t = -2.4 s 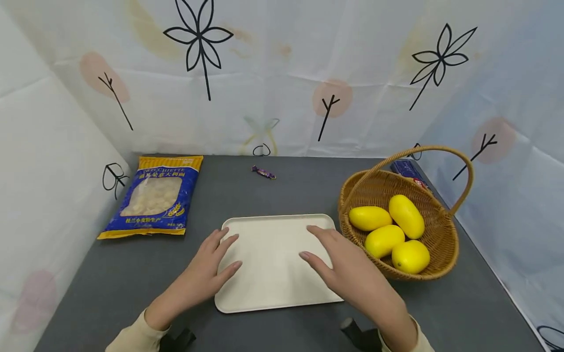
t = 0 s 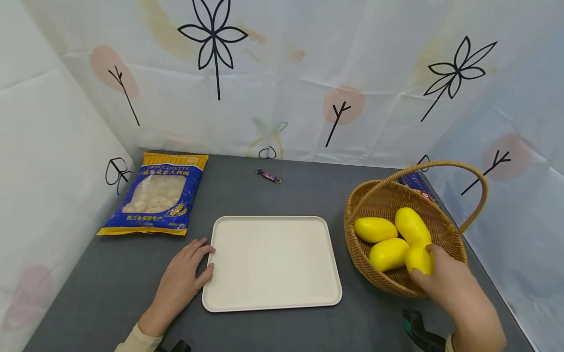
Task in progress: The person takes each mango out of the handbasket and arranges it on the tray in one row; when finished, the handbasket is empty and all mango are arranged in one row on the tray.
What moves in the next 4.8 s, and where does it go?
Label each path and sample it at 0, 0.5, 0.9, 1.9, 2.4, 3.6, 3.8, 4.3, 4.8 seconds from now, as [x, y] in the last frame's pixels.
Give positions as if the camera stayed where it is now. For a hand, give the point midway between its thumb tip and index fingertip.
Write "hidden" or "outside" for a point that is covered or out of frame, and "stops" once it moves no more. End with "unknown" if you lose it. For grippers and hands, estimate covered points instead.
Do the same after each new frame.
yellow mango: [420, 260] [399, 248] [308, 248] [232, 241] [228, 244] stops
right hand: [420, 260] [395, 257] [311, 260] [229, 248] [222, 256] [226, 254] [247, 246] [370, 226] [396, 212]

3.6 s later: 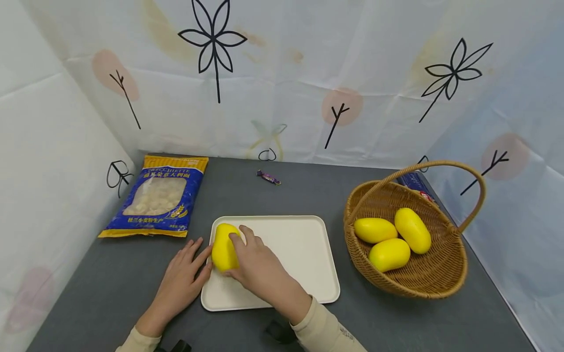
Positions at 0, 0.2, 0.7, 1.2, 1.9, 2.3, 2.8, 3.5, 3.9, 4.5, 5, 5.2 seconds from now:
yellow mango: [412, 231] [412, 231] [412, 231] [412, 231] [412, 232] [411, 229] [405, 216] [385, 225] [340, 228] [293, 241] [267, 236] [265, 238]
right hand: [227, 255] [248, 247] [371, 226] [395, 212] [400, 216] [400, 215] [398, 203] [380, 213] [339, 223] [291, 237] [269, 235] [263, 234]

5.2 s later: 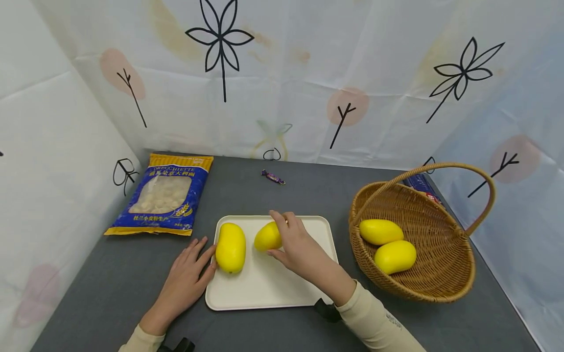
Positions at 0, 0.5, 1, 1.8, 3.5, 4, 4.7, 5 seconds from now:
yellow mango: [270, 238] [266, 246] [261, 256] [259, 247] stops
right hand: [268, 234] [265, 250] [259, 267] [259, 255] [383, 224] stops

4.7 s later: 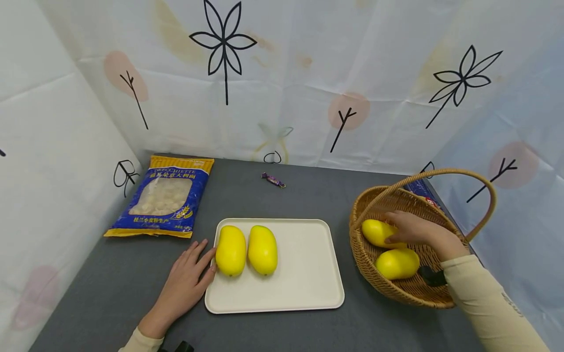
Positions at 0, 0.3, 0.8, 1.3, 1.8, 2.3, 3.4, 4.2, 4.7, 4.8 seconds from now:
yellow mango: [381, 234] [381, 233] [382, 231] [389, 225] [400, 229] [403, 233] [306, 248] [300, 256] [296, 254] [294, 251]
right hand: [381, 232] [381, 231] [381, 228] [387, 222] [398, 228] [400, 226] [303, 249] [298, 258] [294, 264] [293, 260]

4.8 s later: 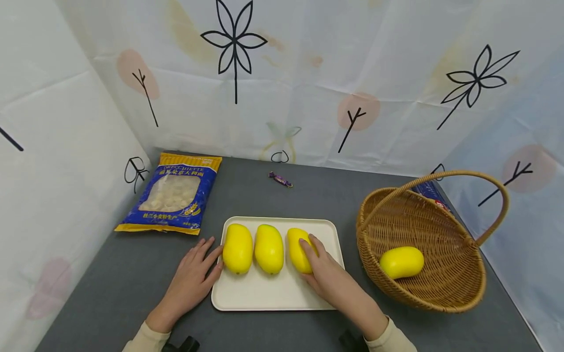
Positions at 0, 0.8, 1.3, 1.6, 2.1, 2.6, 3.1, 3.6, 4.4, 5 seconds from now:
yellow mango: [402, 262] [402, 262] [402, 262] [402, 262] [402, 262] [402, 262] [400, 262] [399, 263] [399, 262] [404, 241]
right hand: [299, 260] [295, 256] [297, 256] [303, 260] [348, 264] [389, 248] [389, 260] [386, 269] [382, 262] [391, 232]

